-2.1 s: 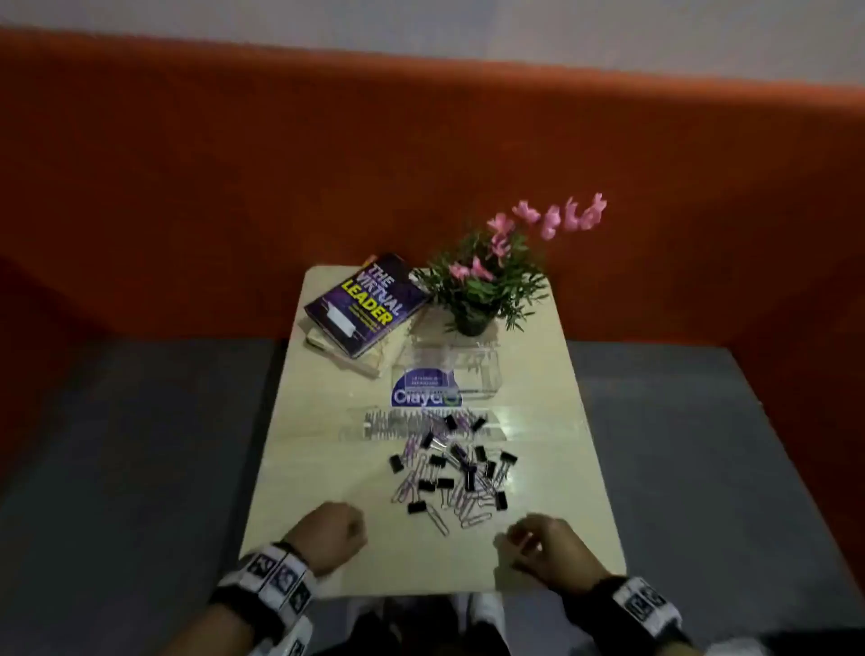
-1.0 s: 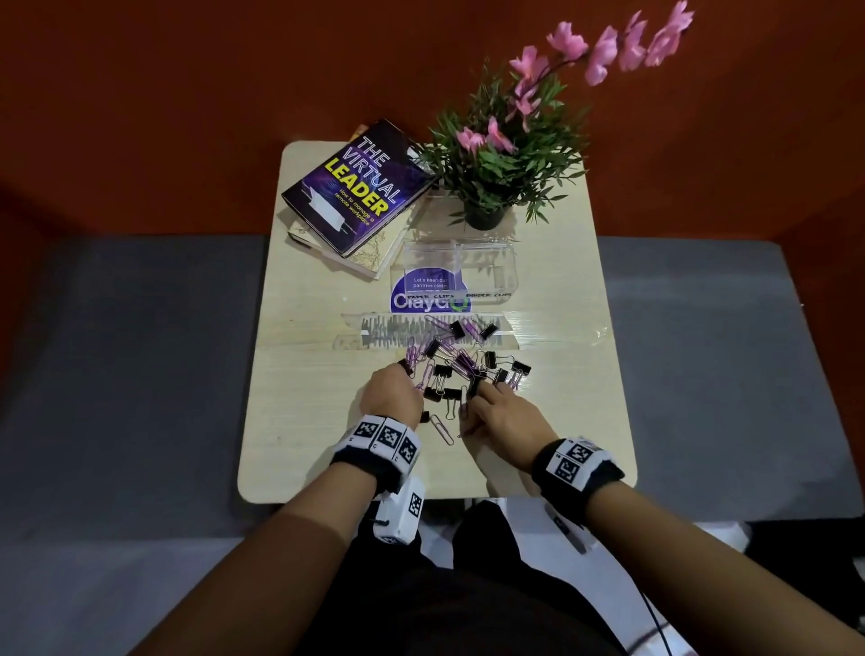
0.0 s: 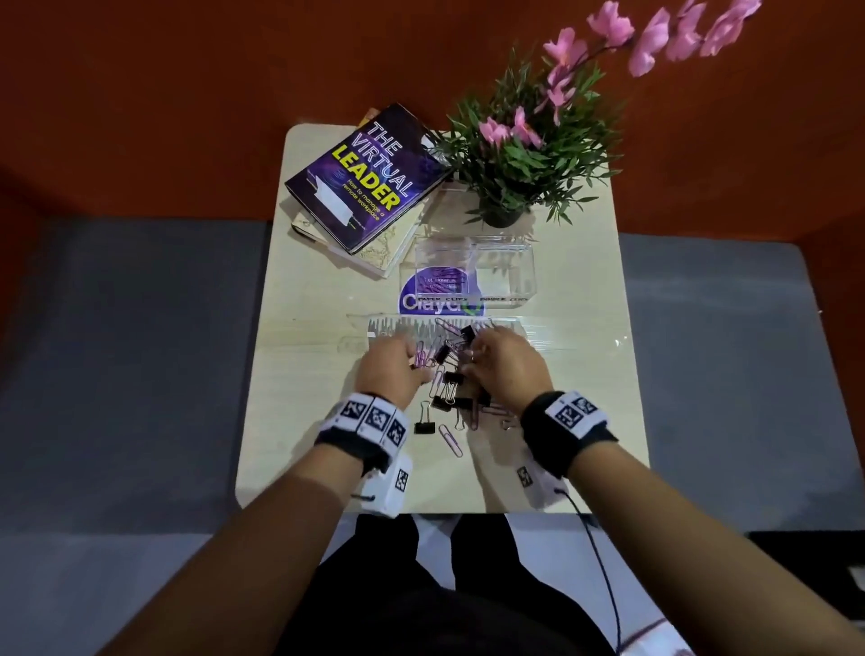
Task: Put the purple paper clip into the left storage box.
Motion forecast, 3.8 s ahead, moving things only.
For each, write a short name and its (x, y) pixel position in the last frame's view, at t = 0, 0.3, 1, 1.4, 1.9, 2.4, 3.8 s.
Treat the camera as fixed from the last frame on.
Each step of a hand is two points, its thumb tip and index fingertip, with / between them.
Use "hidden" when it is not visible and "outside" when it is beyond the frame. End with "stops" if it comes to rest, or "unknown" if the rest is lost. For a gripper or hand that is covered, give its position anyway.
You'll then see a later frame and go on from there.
purple paper clip: hidden hidden hidden (421, 361) (448, 271) hidden hidden
left hand: (433, 371)/(418, 362) (409, 388)/(403, 369) (420, 361)/(421, 361) (404, 365)/(409, 367) (440, 274)/(442, 271) (437, 375)/(432, 376) (441, 338)/(447, 340)
right hand: (468, 367)/(473, 363) (489, 382)/(490, 380) (458, 334)/(459, 341) (461, 335)/(451, 336) (462, 341)/(470, 344) (474, 284)/(472, 282) (536, 402)/(536, 395)

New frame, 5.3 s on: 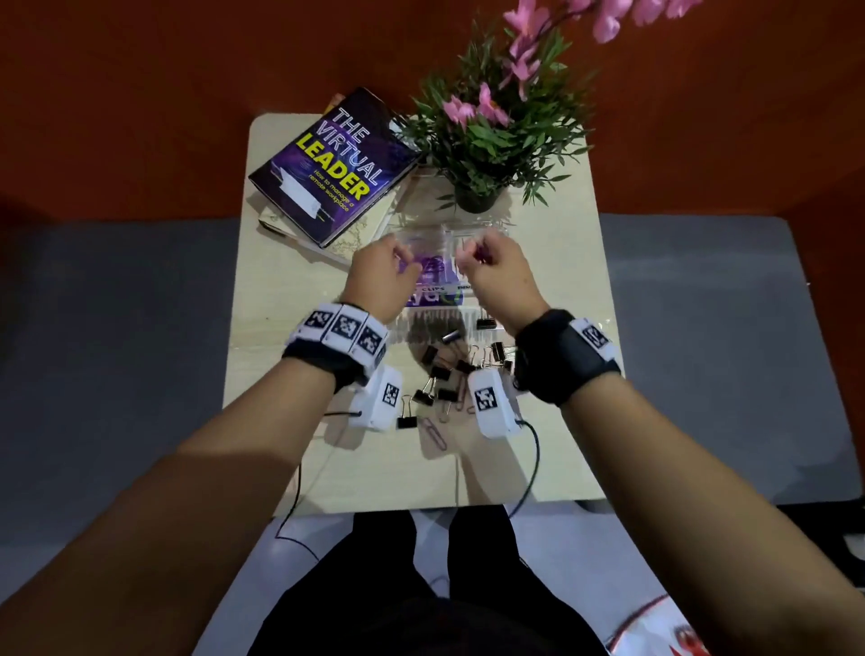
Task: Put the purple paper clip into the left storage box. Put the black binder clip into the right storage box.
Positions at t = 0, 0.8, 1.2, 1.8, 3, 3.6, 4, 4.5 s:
bunch of black binder clips: hidden hidden hidden hidden (493, 368) (471, 370) (506, 314) (481, 265)
bunch of black binder clips: hidden hidden hidden hidden (432, 378) (448, 374) (432, 354) (484, 233)
left hand: (415, 265)/(411, 269) (444, 365)/(451, 360) (435, 447)/(430, 438) (424, 274)/(420, 277) (448, 425)/(427, 338) (451, 383)/(451, 367) (437, 361)/(442, 356) (489, 238)/(489, 227)
right hand: (459, 256)/(466, 261) (490, 410)/(479, 412) (486, 417)/(486, 412) (487, 391)/(469, 376) (502, 448)/(519, 353) (463, 390)/(456, 369) (493, 328)/(486, 310) (521, 269)/(500, 256)

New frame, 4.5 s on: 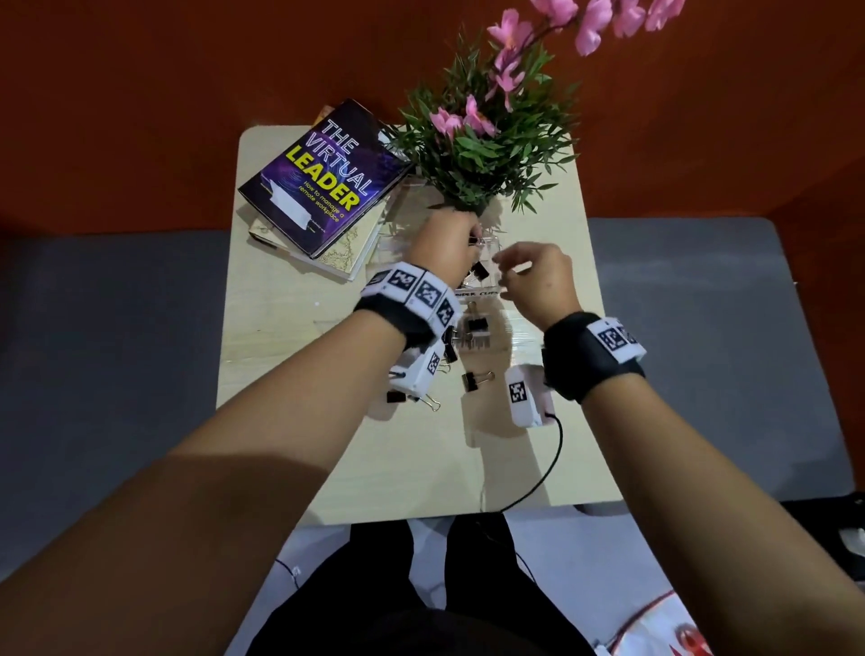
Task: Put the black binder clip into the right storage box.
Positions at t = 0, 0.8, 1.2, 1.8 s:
bunch of black binder clips: (473, 241) (469, 273) stops
bunch of black binder clips: hidden (459, 370) (460, 369) (472, 315)
bunch of black binder clips: hidden (439, 373) (427, 376) (410, 347)
left hand: (478, 246)/(478, 235) (456, 411)/(446, 339) (436, 387)/(427, 373) (419, 358)/(423, 352)
right hand: (511, 276)/(490, 263) (455, 390)/(443, 359) (455, 391)/(451, 360) (468, 332)/(473, 316)

